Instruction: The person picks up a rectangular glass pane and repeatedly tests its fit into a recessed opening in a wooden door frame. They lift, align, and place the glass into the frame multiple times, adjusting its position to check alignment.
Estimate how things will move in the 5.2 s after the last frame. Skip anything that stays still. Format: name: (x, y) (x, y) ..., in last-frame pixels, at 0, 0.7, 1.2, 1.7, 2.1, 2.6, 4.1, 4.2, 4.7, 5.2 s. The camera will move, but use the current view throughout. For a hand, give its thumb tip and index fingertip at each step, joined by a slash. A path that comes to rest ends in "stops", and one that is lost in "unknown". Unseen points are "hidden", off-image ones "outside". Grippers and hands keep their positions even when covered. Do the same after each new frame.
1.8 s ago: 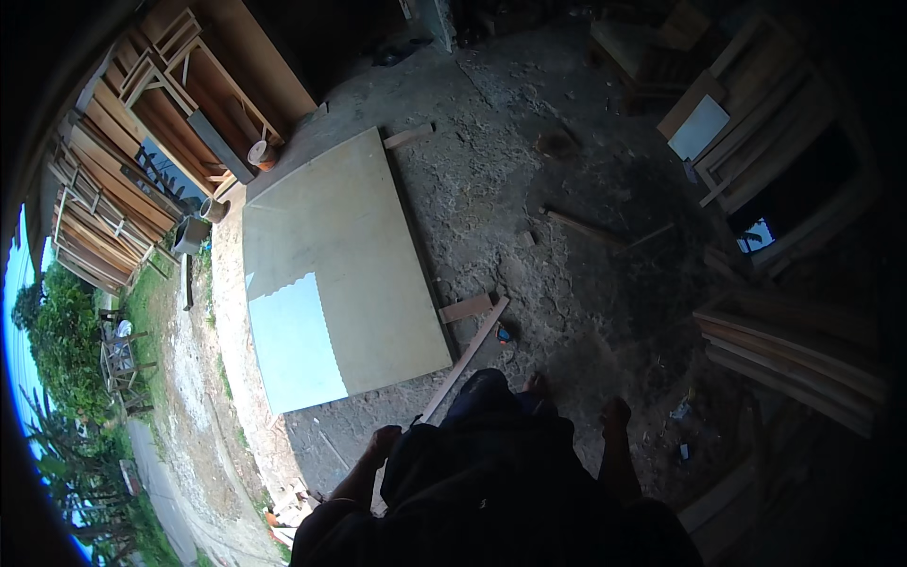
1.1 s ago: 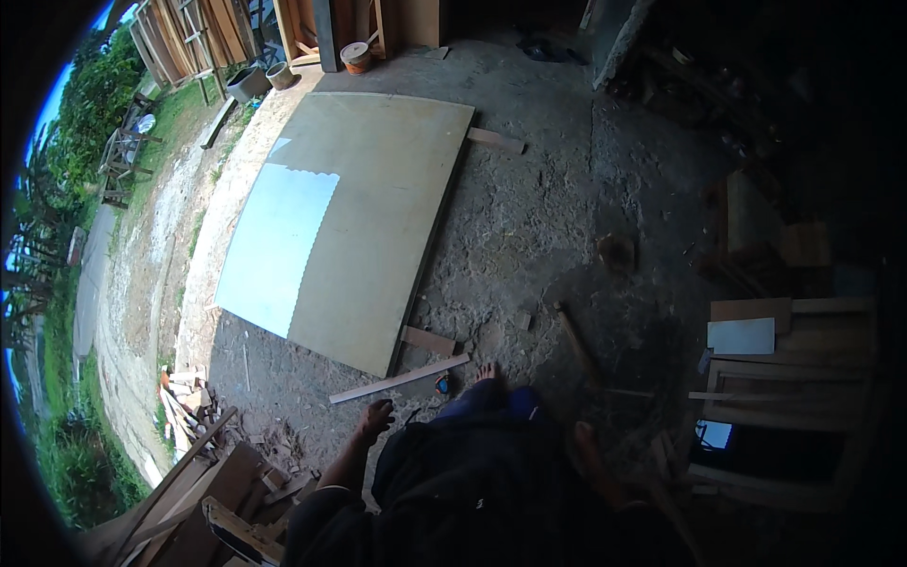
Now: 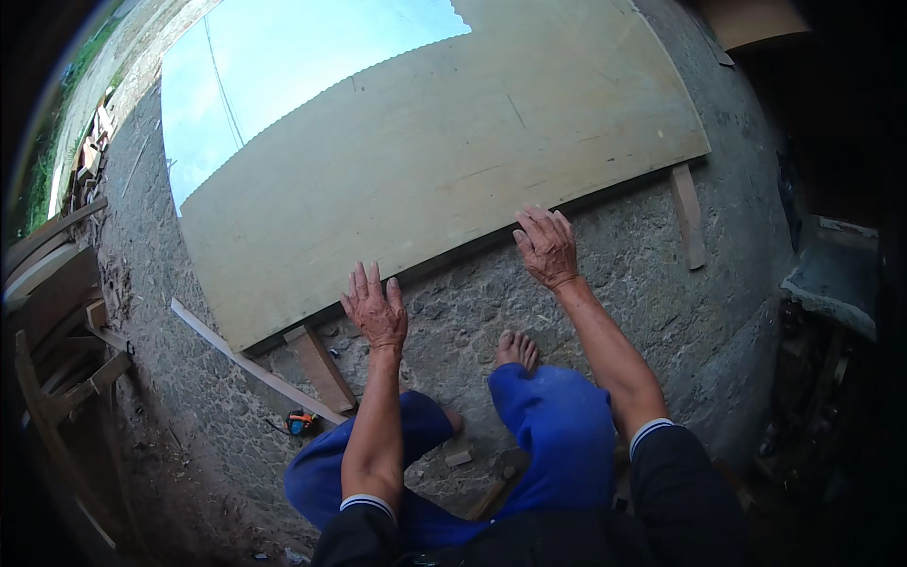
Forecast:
left hand: (392, 282)/(373, 264) (393, 248)/(378, 237) (389, 237)/(376, 228) (392, 222)/(365, 208) (322, 361)/(317, 334) outside unknown
right hand: (521, 234)/(522, 214) (511, 191)/(511, 178) (510, 181)/(511, 169) (509, 189)/(509, 163) (540, 319)/(536, 297) (477, 439)/(478, 356) outside outside outside outside

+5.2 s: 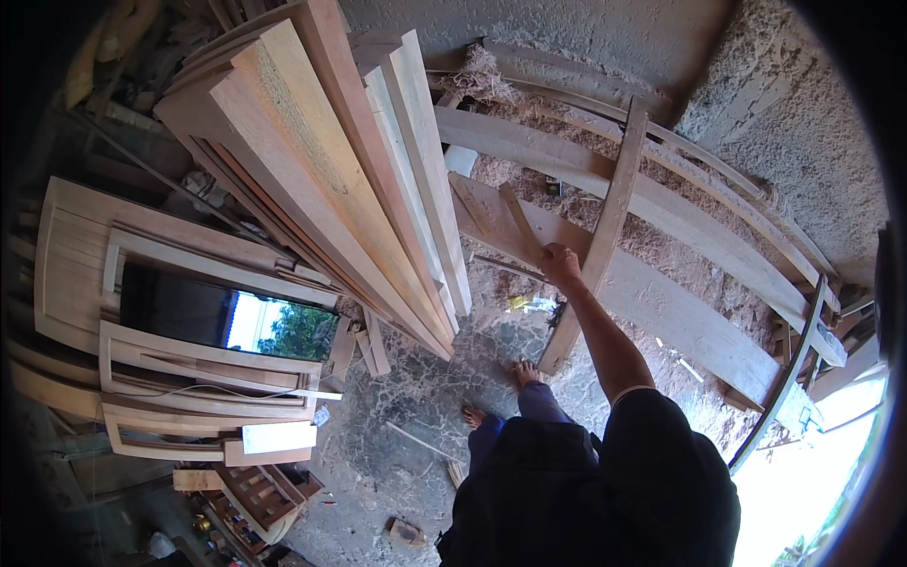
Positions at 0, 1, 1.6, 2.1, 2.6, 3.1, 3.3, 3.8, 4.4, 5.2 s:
thin flat wooden stick: (523, 224) hidden (496, 355) (459, 370) (347, 338) (339, 330) (345, 328) (329, 324) (319, 314) (251, 245)
right hand: (541, 251)/(541, 249) (497, 212)/(514, 200) (505, 380)/(508, 376) (486, 380)/(489, 374) (378, 340)/(379, 340) (362, 336)/(367, 333) (369, 342)/(372, 335) (353, 338)/(357, 338) (339, 325)/(348, 328) (269, 248)/(270, 250)

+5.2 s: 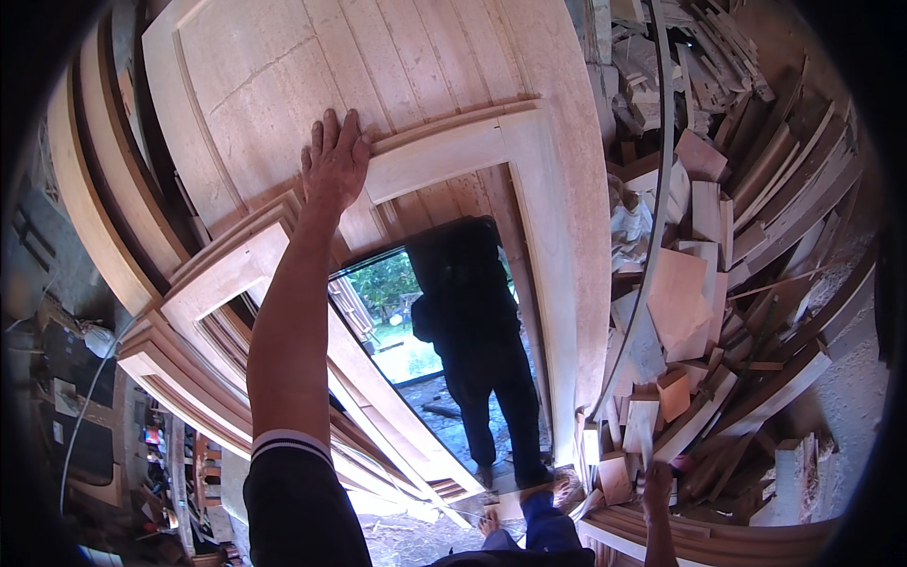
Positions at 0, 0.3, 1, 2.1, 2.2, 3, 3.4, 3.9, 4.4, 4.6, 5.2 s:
thin flat wooden stick: (648, 448) (620, 356) (560, 316) (604, 344) (621, 358) (639, 513) (637, 476) (631, 435) (634, 437) (629, 431) (618, 392)
dark glass pane with black rounded border: (453, 354) (453, 354) (453, 354) (453, 354) (453, 354) (467, 374) (459, 367) (461, 368) (468, 377) (465, 375) (455, 373)
left hand: (366, 138)/(350, 112) (354, 144)/(345, 117) (340, 137)/(322, 114) (364, 136)/(349, 110) (355, 140)/(347, 114) (415, 241)/(401, 216) (420, 260)/(403, 230) (410, 257)/(395, 236) (416, 249)/(398, 238) (420, 248)/(399, 239) (387, 244)/(379, 258)
right hand: (650, 467)/(647, 468) (631, 388)/(630, 380) (592, 350)/(590, 343) (585, 395)/(592, 381) (602, 409)/(611, 393) (602, 544)/(612, 531) (608, 514)/(613, 506) (619, 471)/(622, 463) (619, 472)/(624, 466) (615, 472)/(620, 465) (609, 435)/(608, 430)

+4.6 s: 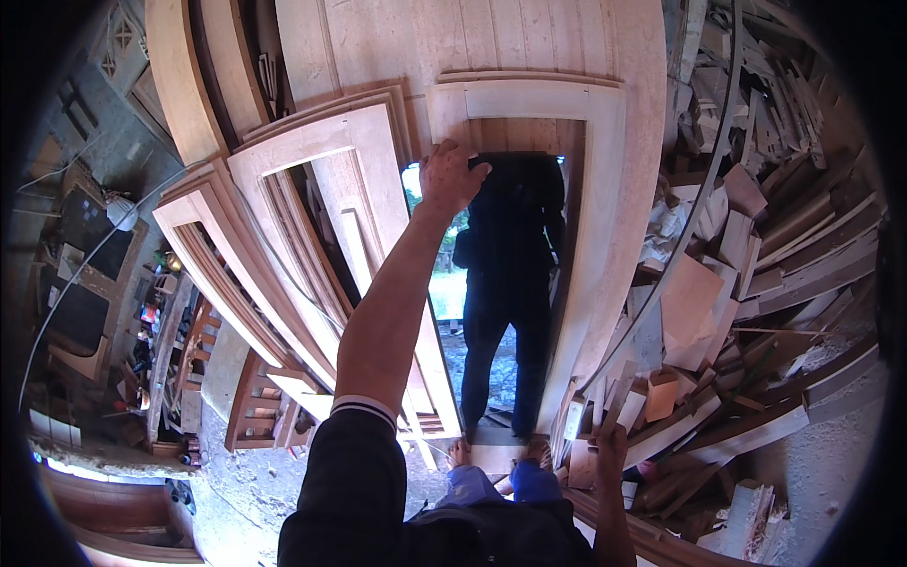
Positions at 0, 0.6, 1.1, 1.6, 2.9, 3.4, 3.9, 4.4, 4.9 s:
thin flat wooden stick: (619, 397) (618, 356) (607, 241) (559, 152) (507, 143) (471, 181) (464, 178) (463, 159) (464, 149)
dark glass pane with black rounded border: (489, 298) (483, 290) (487, 301) (488, 338) (483, 383) (484, 384) (485, 380) (488, 377) (489, 373)
tinted rectangular glass pane: hidden hidden (492, 266) (492, 266) (492, 266) (492, 266) (492, 266) (487, 269) (482, 295)
left hand: (487, 168)/(470, 157) (466, 153)/(451, 165) (457, 179)/(440, 203) (448, 240)/(431, 273) (434, 321)/(418, 345) (440, 322)/(421, 340) (437, 312)/(421, 338) (437, 307)/(421, 330) (438, 303)/(420, 335)
right hand: (597, 433)/(603, 428) (601, 393)/(601, 389) (600, 282)/(599, 276) (561, 178)/(567, 177) (541, 162)/(535, 146) (515, 182)/(509, 158) (508, 184)/(507, 164) (509, 175)/(507, 164) (505, 167)/(510, 170)

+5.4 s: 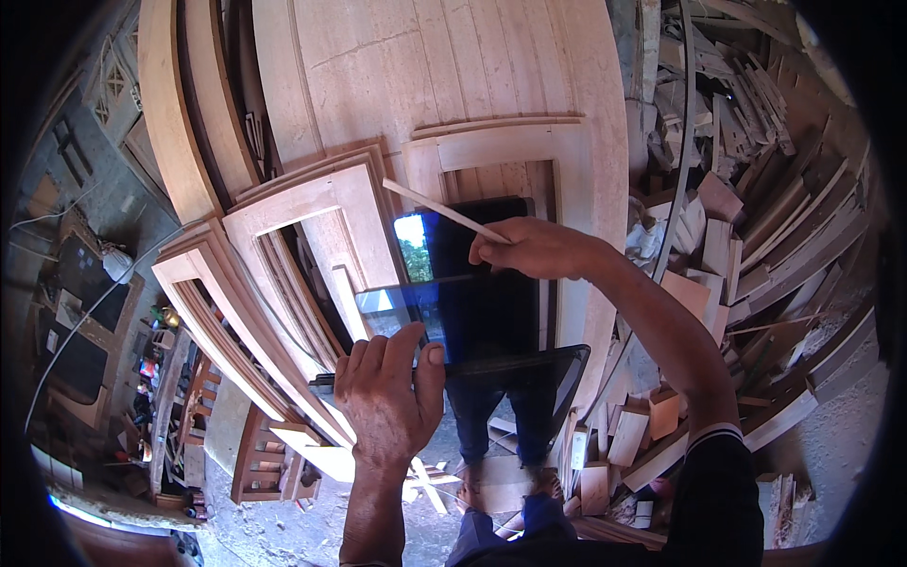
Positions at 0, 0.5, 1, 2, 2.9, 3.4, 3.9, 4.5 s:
thin flat wooden stick: (448, 213) (449, 256) (441, 278) (484, 186) (478, 196) (441, 227) stops
dark glass pane with black rounded border: (485, 408) (493, 402) (496, 401) (483, 410) (482, 413) (469, 419) (476, 413) (492, 413)
tinted rectangular glass pane: (468, 352) (483, 380) (494, 391) (479, 401) (478, 404) (464, 413) (473, 406) (489, 404)
left hand: (425, 343)/(416, 335) (419, 343)/(414, 332) (417, 345)/(412, 368) (419, 352)/(413, 374) (419, 352)/(413, 375) (423, 359)/(414, 374) (424, 351)/(415, 367) (416, 350)/(410, 375)
right hand: (481, 250)/(480, 261) (486, 300)/(465, 300) (485, 318)/(459, 317) (529, 207)/(517, 198) (522, 202)/(514, 192) (485, 226)/(476, 206) (480, 227)/(479, 216) (481, 227)/(481, 215)

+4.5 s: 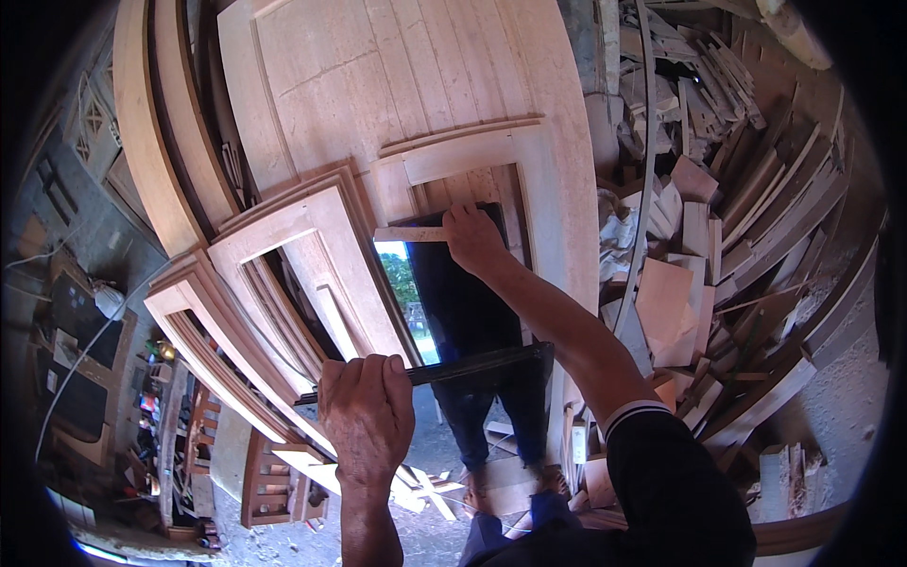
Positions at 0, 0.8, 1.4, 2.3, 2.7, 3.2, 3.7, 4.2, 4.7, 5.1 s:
thin flat wooden stick: (415, 234) (431, 200) (429, 236) (386, 241) (382, 255) (382, 310) (391, 361) (389, 346) (382, 350) (457, 154)
dark glass pane with black rounded border: (471, 411) (465, 407) (459, 408) (449, 418) (458, 415) (461, 406) (465, 409) (468, 407) (466, 403) (474, 397)
tinted rectangular glass pane: (466, 403) (461, 400) (455, 402) (444, 411) (453, 409) (456, 399) (460, 403) (466, 400) (462, 396) (470, 390)
tinted rectangular glass pane: (461, 312) (461, 312) (461, 312) (452, 318) (453, 331) (454, 365) (460, 392) (464, 393) (461, 390) (468, 384)
left hand: (392, 356)/(389, 381) (393, 354)/(390, 380) (396, 350)/(392, 375) (396, 360)/(393, 377) (399, 359)/(393, 373) (394, 349)/(392, 353) (389, 358)/(387, 356) (393, 367)/(386, 365) (395, 357)/(389, 367) (398, 350)/(390, 385)
right hand: (454, 234)/(453, 223) (475, 206)/(467, 205) (470, 223)/(461, 212) (431, 235)/(424, 223) (428, 247)/(433, 251) (433, 313)/(431, 312) (446, 351)/(460, 357) (446, 351)/(447, 359) (445, 351)/(443, 359) (477, 182)/(476, 198)

